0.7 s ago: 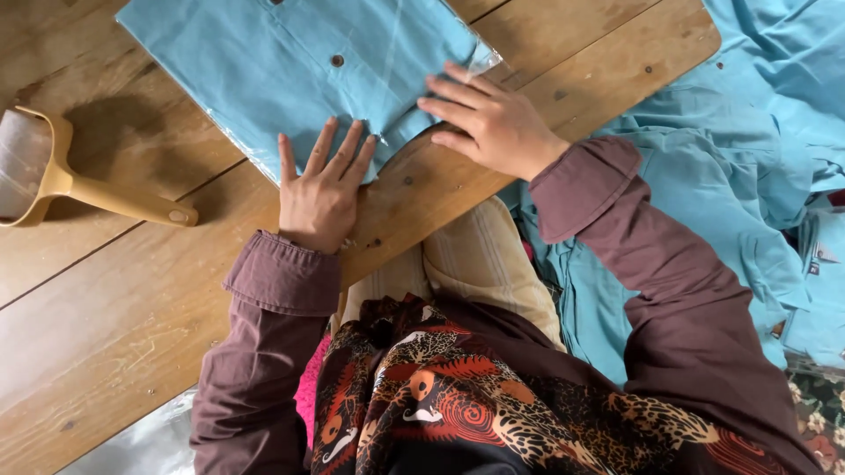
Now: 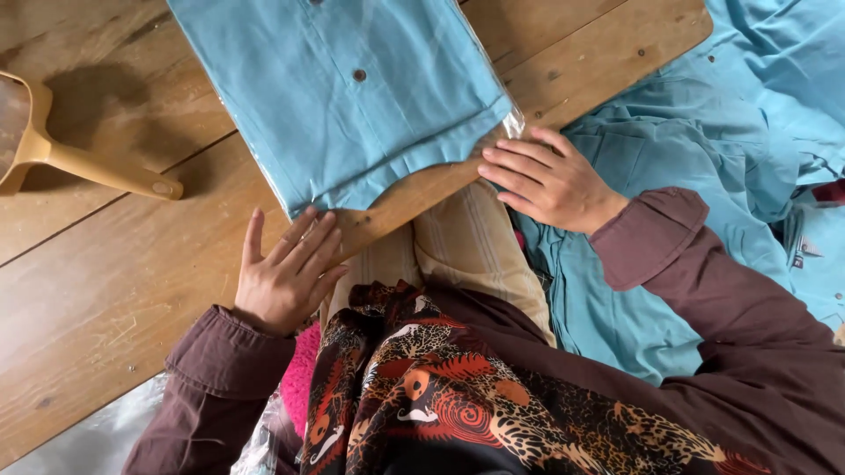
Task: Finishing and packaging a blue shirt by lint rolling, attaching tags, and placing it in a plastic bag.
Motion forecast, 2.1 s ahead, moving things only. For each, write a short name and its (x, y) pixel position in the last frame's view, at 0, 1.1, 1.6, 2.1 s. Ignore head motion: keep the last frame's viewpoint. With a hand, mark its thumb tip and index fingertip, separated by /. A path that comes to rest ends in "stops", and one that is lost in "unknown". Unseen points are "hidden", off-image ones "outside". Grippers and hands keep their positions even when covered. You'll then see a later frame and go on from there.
folded blue shirt in clear plastic bag: (341, 86) (346, 94) (349, 93) (361, 90)
left hand: (350, 266)/(341, 230) (294, 199)/(292, 201) (302, 195)/(306, 196) (457, 215)/(450, 157)
right hand: (493, 192)/(478, 163) (501, 124)/(510, 127) (498, 127)/(515, 128) (503, 117)/(519, 122)

